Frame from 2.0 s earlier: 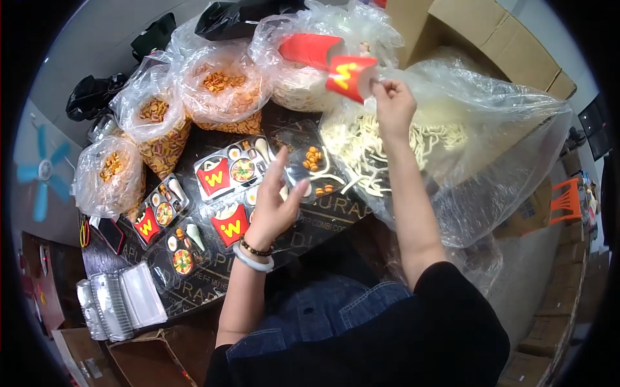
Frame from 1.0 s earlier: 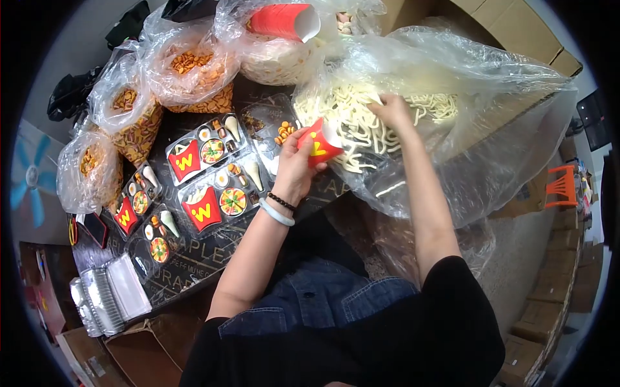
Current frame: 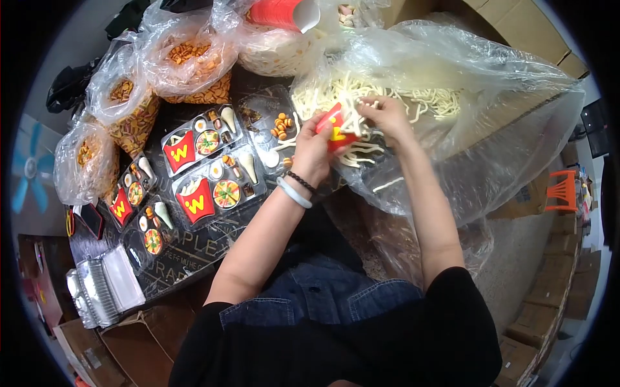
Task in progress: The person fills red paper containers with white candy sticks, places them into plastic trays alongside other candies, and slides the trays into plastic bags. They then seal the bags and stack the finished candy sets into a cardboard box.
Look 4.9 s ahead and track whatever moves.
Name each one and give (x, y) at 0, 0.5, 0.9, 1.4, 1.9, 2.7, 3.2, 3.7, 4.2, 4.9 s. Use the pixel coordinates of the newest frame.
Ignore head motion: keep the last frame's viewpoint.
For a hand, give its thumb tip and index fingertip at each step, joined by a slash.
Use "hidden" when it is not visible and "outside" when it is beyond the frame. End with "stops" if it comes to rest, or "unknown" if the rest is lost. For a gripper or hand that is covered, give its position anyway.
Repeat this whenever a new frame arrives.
red paper fry container: (335, 130) (331, 128) (333, 127) (318, 126) (310, 133) (286, 145) (275, 183) (272, 196) (245, 212) (187, 256)
bunch of white candy sticks: (353, 113) (350, 117) (348, 122) (336, 116) (324, 127) (289, 150) (270, 190) (267, 213) (233, 238) (160, 274)
left hand: (328, 120)/(327, 113) (325, 120)/(322, 113) (334, 120)/(328, 112) (318, 108)/(316, 105) (312, 120)/(310, 114) (284, 138)/(279, 129) (270, 174)/(269, 163) (257, 189)/(257, 176) (240, 211)/(231, 199) (179, 253)/(176, 240)
right hand: (357, 107)/(357, 103) (360, 121)/(358, 110) (345, 123)/(340, 120) (356, 134)/(352, 111) (356, 120)/(358, 92) (313, 151)/(312, 123) (281, 174)/(283, 168) (354, 144)/(360, 140) (264, 182)/(264, 176) (193, 258)/(190, 252)

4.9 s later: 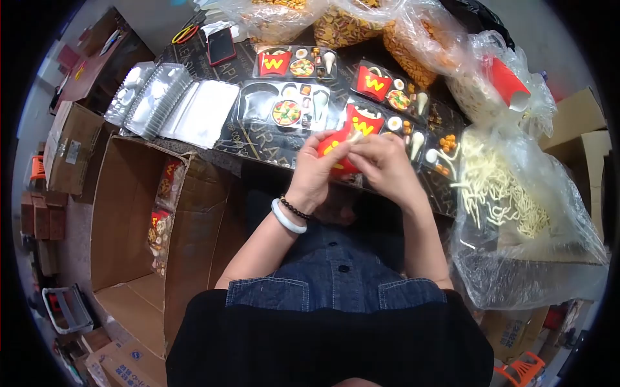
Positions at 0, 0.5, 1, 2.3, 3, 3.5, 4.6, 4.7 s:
red paper fry container: (340, 153) (307, 144) (255, 141) (268, 102) (259, 108) stops
bunch of white candy sticks: (355, 139) (309, 137) (248, 128) hidden hidden hidden hidden hidden
left hand: (346, 145)/(338, 133) (305, 132)/(297, 122) (250, 130)/(244, 126) (259, 110)/(247, 92) (203, 94)/(194, 85) (158, 98)/(154, 105) stops
right hand: (352, 160)/(352, 154) (320, 148)/(318, 143) (262, 136)/(263, 137) (271, 90)/(266, 83) (257, 100)/(260, 101) stops

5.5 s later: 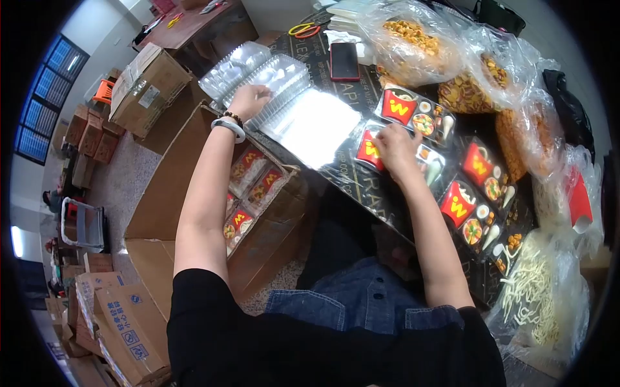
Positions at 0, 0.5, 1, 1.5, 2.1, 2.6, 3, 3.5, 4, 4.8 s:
red paper fry container: (371, 148) (372, 152) (372, 152) (372, 152) (372, 152) (372, 152) (372, 152) (372, 152) (339, 163) hidden
plastic tray of assorted candies: (399, 157) (399, 157) (399, 157) (399, 157) (399, 157) (399, 157) (399, 157) (399, 157) (361, 167) (341, 149)
clear plastic tray lid: (271, 85) (277, 78) (406, 157) (401, 160) (397, 159) (397, 159) (397, 159) (397, 159) (360, 165) (340, 147)
left hand: (268, 100)/(268, 92) (254, 73)/(269, 56) (401, 135)/(407, 127) (366, 141)/(362, 128) (330, 150)/(327, 149) (329, 133)/(321, 136) (323, 133)/(317, 122) (308, 135)/(319, 125) (308, 133)/(315, 112) (322, 159)/(343, 125)
right hand: (377, 141)/(380, 140) (427, 185)/(440, 171) (408, 196)/(433, 148) (392, 197)/(408, 144) (383, 184)/(396, 140) (381, 187)/(396, 140) (381, 186)/(397, 139) (380, 185)/(395, 140) (364, 190)/(359, 141) (331, 165)/(349, 121)

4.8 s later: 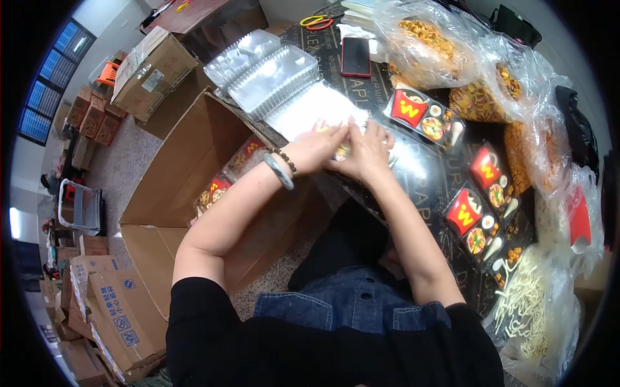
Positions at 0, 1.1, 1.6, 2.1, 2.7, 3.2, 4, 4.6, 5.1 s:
red paper fry container: hidden (386, 240) (391, 269) (384, 267) (384, 265) (386, 266) (366, 255) (360, 248) (360, 248)
plastic tray of assorted candies: (347, 147) (404, 235) (402, 255) (396, 253) (397, 251) (399, 254) (384, 269) (378, 254) (378, 254)
plastic tray of assorted candies: (475, 227) (475, 227) (475, 227) (475, 227) (475, 227) (475, 227) (476, 227) (432, 203) (432, 203)
clear plastic tray lid: (347, 145) (405, 236) (402, 256) (396, 253) (397, 251) (399, 254) (384, 269) (378, 254) (378, 254)
clear plastic tray lid: hidden hidden hidden hidden hidden hidden hidden (273, 91) (279, 79)
clear self-seal plastic bag: (327, 131) (407, 227) (408, 245) (399, 244) (401, 241) (401, 250) (384, 269) (378, 254) (378, 254)
left hand: (327, 156)/(352, 123) (385, 239)/(466, 214) (419, 197)/(425, 198) (416, 206)/(426, 209) (415, 205)/(425, 205) (401, 225)/(409, 230) (404, 306)/(420, 303) (332, 131)/(325, 118) (274, 87)/(267, 90)
right hand: (336, 163)/(357, 119) (438, 240)/(448, 222) (477, 223)/(485, 221) (426, 204)/(426, 198) (488, 203)/(482, 195) (449, 259)/(451, 253) (467, 259)/(503, 228) (437, 239)/(466, 198) (442, 247)/(464, 214)

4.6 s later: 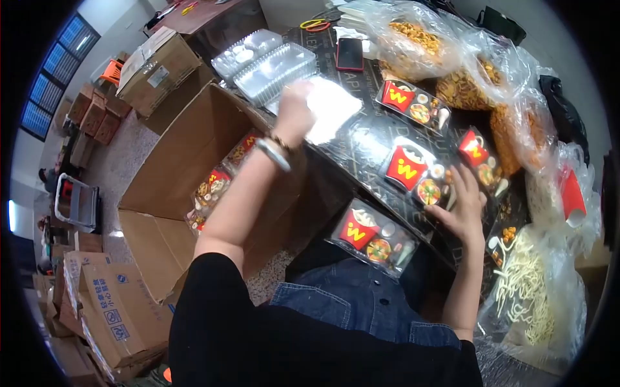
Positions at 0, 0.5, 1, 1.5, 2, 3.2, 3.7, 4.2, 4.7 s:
plastic tray of assorted candies: (422, 178) (422, 177) (420, 180) (420, 180) (420, 180) (420, 180) (420, 180) (396, 162) (395, 161)
clear plastic tray lid: (277, 73) (281, 69) (281, 69) (389, 59) (429, 175) (419, 172) (419, 172) (398, 155) (396, 153)
left hand: (328, 108)/(322, 97) (276, 77)/(269, 79) (272, 81)/(271, 81) (345, 75)/(369, 58) (413, 145)/(415, 129) (354, 130)/(348, 119) (335, 114)/(324, 117) (328, 113)/(330, 103) (314, 112)/(327, 98)
right hand: (430, 210)/(454, 169) (435, 216)/(453, 183) (434, 223)/(451, 188) (500, 207)/(512, 193) (425, 217)/(442, 162) (395, 191)/(411, 151) (389, 189)/(406, 148) (370, 176)/(386, 132) (376, 179)/(384, 138)

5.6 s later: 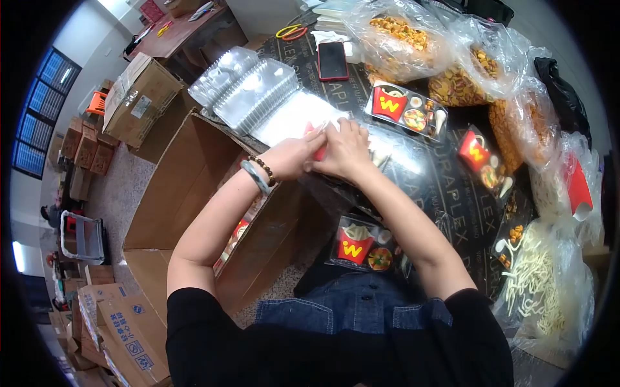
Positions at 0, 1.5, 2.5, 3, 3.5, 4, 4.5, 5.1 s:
plastic tray of assorted candies: (344, 150) (402, 256) (401, 239) (401, 240) (398, 239) (390, 243) (386, 269) (382, 263)
clear plastic tray lid: (344, 148) (406, 261) (404, 241) (403, 241) (401, 241) (392, 244) (388, 270) (382, 263)
clear self-seal plastic bag: (315, 131) (407, 250) (406, 231) (405, 232) (404, 231) (392, 242) (389, 268) (382, 263)
left hand: (297, 162)/(328, 131) (393, 180)/(397, 170) (399, 178)/(387, 150) (401, 179)/(393, 150) (395, 180)/(401, 176) (380, 207)/(379, 198) (398, 305)/(411, 286) (298, 121)/(292, 112)
right hand: (318, 163)/(330, 124) (444, 196)/(454, 195) (447, 163)/(441, 164) (416, 170)/(414, 167) (454, 196)/(453, 188) (436, 231)/(431, 229) (454, 350)/(452, 357) (472, 321)/(477, 322)

